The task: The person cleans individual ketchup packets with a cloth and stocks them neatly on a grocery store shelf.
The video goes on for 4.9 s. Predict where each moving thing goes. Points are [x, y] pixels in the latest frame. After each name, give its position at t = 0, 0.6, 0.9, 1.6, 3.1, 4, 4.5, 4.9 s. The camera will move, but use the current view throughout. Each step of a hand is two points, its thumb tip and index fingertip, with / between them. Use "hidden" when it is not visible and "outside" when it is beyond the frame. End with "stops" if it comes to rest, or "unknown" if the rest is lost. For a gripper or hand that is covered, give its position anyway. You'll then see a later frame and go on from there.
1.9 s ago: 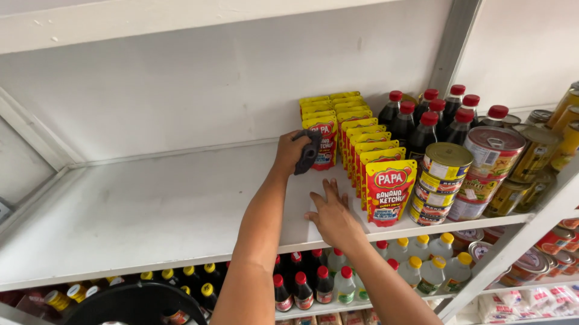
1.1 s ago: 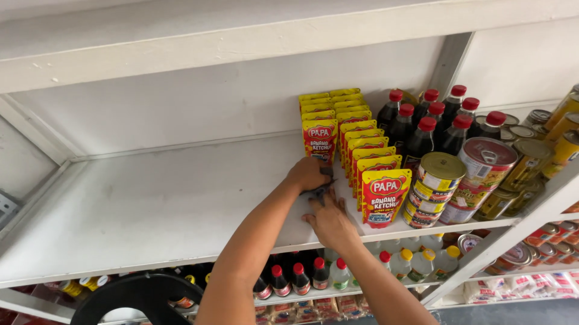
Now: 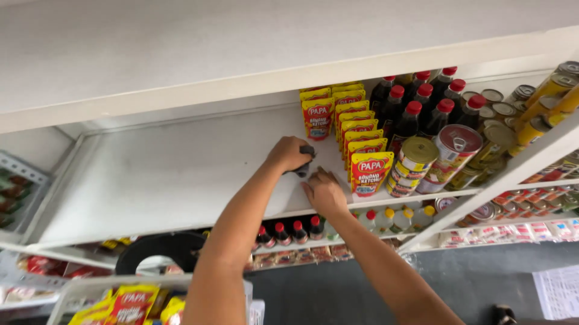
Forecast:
dark gray cloth: [304, 161] outside outside outside [280, 295] [239, 279] [283, 225] [295, 157]
red and yellow Papa ketchup pouch: hidden outside outside outside [315, 270] [276, 247] [309, 208] [315, 145]
left hand: [310, 158]/[310, 150] outside/[156, 301] outside outside [293, 302]/[279, 276] [240, 271]/[247, 255] [286, 219]/[291, 209] [300, 150]/[302, 141]
right hand: [303, 185]/[309, 182] [248, 306]/[246, 298] outside outside [276, 260]/[266, 268] [293, 222]/[284, 234] [339, 193]/[325, 187] [322, 196]/[322, 193]

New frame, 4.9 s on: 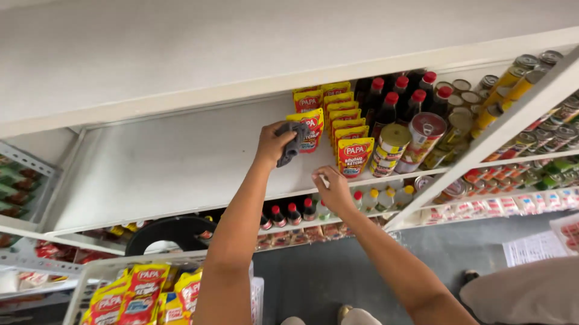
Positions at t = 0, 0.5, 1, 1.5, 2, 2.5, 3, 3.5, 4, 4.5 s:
dark gray cloth: [290, 142] [296, 105] [293, 103] [245, 148] [168, 300] [189, 302] outside [199, 251] [216, 249] [265, 234]
red and yellow Papa ketchup pouch: [308, 131] [309, 100] [308, 98] [305, 110] stops
red and yellow Papa ketchup pouch: [188, 291] [188, 291] [188, 291] [188, 291] [188, 291] [193, 306] [184, 306] [244, 234] [267, 232] [285, 228]
left hand: [295, 135]/[296, 128] [297, 96]/[299, 91] [297, 96]/[299, 90] [246, 139]/[247, 134] [172, 286]/[172, 277] [194, 298]/[186, 289] outside/[183, 312] [225, 260]/[202, 240] [219, 240]/[218, 227] [270, 231]/[267, 216]
right hand: [315, 176]/[316, 174] [301, 157]/[301, 147] [295, 160]/[298, 149] [296, 177]/[298, 167] [235, 268]/[233, 265] [208, 293]/[206, 290] [201, 316]/[190, 282] [248, 236]/[236, 245] [289, 199]/[269, 198] [290, 188]/[270, 190]

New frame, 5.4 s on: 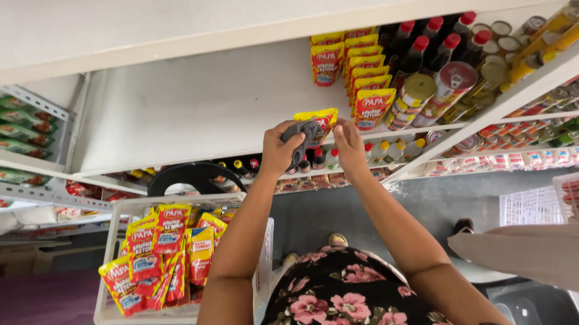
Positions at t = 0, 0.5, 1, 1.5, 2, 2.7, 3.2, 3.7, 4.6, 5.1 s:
dark gray cloth: [300, 141] [316, 86] [314, 88] [326, 92] [307, 114] [174, 235] [182, 246] [245, 239] [281, 182] [303, 174]
red and yellow Papa ketchup pouch: [318, 127] [331, 76] [329, 63] [333, 62] [332, 71] stops
red and yellow Papa ketchup pouch: [170, 228] [170, 228] [170, 228] [170, 228] [170, 228] [176, 220] [185, 223] [264, 203] [298, 181] [330, 171]
left hand: [304, 135]/[306, 128] [316, 77]/[318, 73] [316, 78]/[313, 68] [327, 84]/[325, 78] [307, 109]/[303, 102] [182, 231]/[167, 230] [186, 238]/[177, 240] [248, 236]/[246, 225] [292, 190]/[280, 172] [307, 175]/[303, 157]
right hand: [338, 126]/[332, 122] [324, 114]/[322, 101] [324, 99]/[325, 86] [329, 98]/[332, 81] [328, 115]/[325, 106] [249, 220]/[244, 223] [250, 221]/[246, 223] [271, 177]/[247, 186] [315, 160]/[284, 152] [354, 149]/[331, 177]

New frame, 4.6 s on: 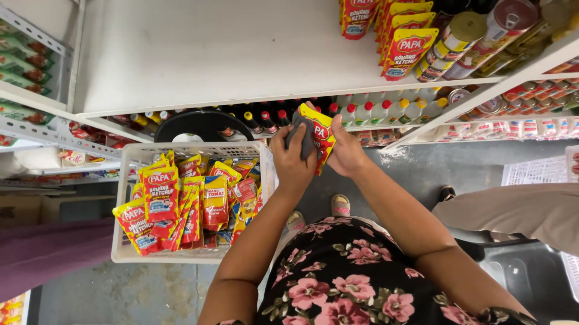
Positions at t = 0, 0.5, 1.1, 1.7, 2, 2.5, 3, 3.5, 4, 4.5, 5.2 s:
dark gray cloth: [302, 137] [332, 128] [338, 145] [302, 127] [304, 121] [329, 74] [344, 27] [338, 22] [345, 40] [324, 64] [173, 192]
red and yellow Papa ketchup pouch: [319, 137] [362, 126] [380, 135] [322, 112] [325, 113] [348, 60] [364, 14] [363, 2] [363, 3] [356, 10] [356, 10]
red and yellow Papa ketchup pouch: [162, 194] [162, 194] [162, 194] [162, 194] [162, 194] [162, 194] [162, 194] [162, 194] [162, 194] [162, 194] [164, 177]
left hand: [312, 146]/[302, 126] [337, 129]/[333, 109] [345, 152]/[345, 133] [305, 122]/[309, 111] [304, 117]/[309, 108] [330, 71]/[330, 65] [349, 19]/[352, 11] [343, 13]/[340, 0] [347, 29]/[343, 24] [326, 55]/[322, 51] [175, 180]/[166, 184]
right hand: [343, 114]/[307, 105] [391, 102]/[362, 132] [425, 80]/[387, 88] [336, 89]/[341, 109] [334, 99]/[342, 111] [349, 74]/[344, 71] [354, 46]/[356, 31] [353, 40]/[360, 25] [350, 50]/[350, 29] [341, 70]/[343, 54] [249, 153]/[246, 147]

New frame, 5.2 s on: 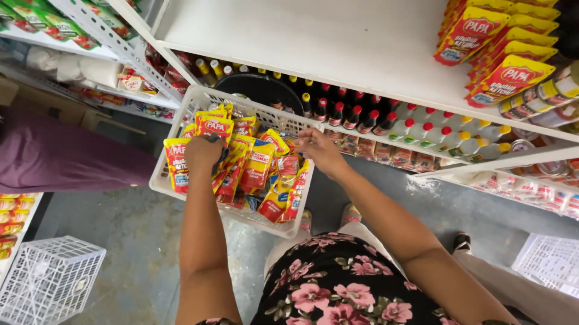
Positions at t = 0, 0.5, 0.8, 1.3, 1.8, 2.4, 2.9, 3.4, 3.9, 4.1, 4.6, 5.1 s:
dark gray cloth: [215, 150] [236, 160] [259, 177] [303, 141] [275, 141] [279, 150] [318, 171] [313, 140] [375, 114] [405, 100] [423, 80] [422, 69]
red and yellow Papa ketchup pouch: [214, 133] [246, 131] [289, 149] [293, 119] [311, 145] [342, 154] [348, 161] [343, 137] [407, 106] [434, 93] [453, 51] [453, 33]
left hand: [221, 139]/[211, 139] [236, 152]/[233, 150] [257, 166]/[263, 157] [311, 153]/[308, 130] [286, 150]/[280, 129] [286, 155]/[284, 137] [321, 175]/[326, 151] [318, 142]/[328, 128] [378, 109]/[388, 102] [408, 94]/[417, 87] [433, 76]/[436, 65] [433, 63]/[431, 47]
right hand: [302, 140]/[300, 134] [278, 153]/[281, 144] [304, 136]/[290, 135] [326, 134]/[304, 126] [341, 115]/[320, 109] [351, 116]/[336, 120] [376, 118]/[342, 130] [373, 112]/[353, 119] [402, 115]/[410, 98] [420, 107]/[421, 101] [444, 63]/[444, 67] [444, 49]/[448, 39]

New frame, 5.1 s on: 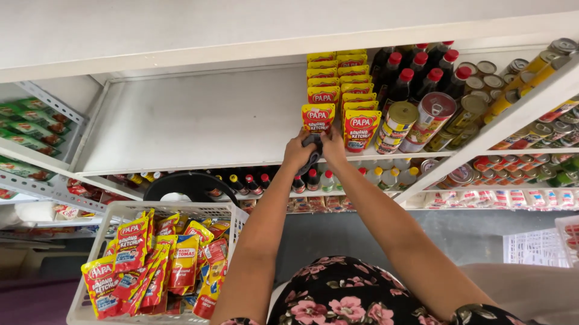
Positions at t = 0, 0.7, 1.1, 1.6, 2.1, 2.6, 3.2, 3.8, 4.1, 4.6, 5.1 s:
dark gray cloth: [311, 151] [317, 148] [319, 149] [287, 200] [143, 293] [145, 300] [182, 322] [191, 288] [157, 302] outside [218, 288]
red and yellow Papa ketchup pouch: [318, 121] [323, 117] [325, 117] [331, 133] stops
red and yellow Papa ketchup pouch: [131, 244] [131, 244] [131, 244] [131, 244] [131, 244] [145, 268] [226, 257] [225, 247] [230, 263] [254, 256] [259, 262]
left hand: [315, 145]/[311, 132] [324, 146]/[315, 128] [324, 149]/[317, 127] [289, 204]/[286, 187] [142, 280]/[122, 278] [145, 292]/[141, 292] [185, 324]/[187, 300] [204, 291]/[194, 276] [160, 295]/[147, 279] outside [224, 292]/[218, 274]
right hand: [321, 131]/[321, 123] [326, 130]/[328, 120] [328, 130]/[330, 122] [306, 172]/[302, 169] [232, 250]/[228, 254] [210, 274]/[209, 276] [217, 255]/[215, 255] [230, 248]/[214, 251] [225, 250]/[212, 253] [253, 239]/[238, 263] [260, 232]/[246, 259]

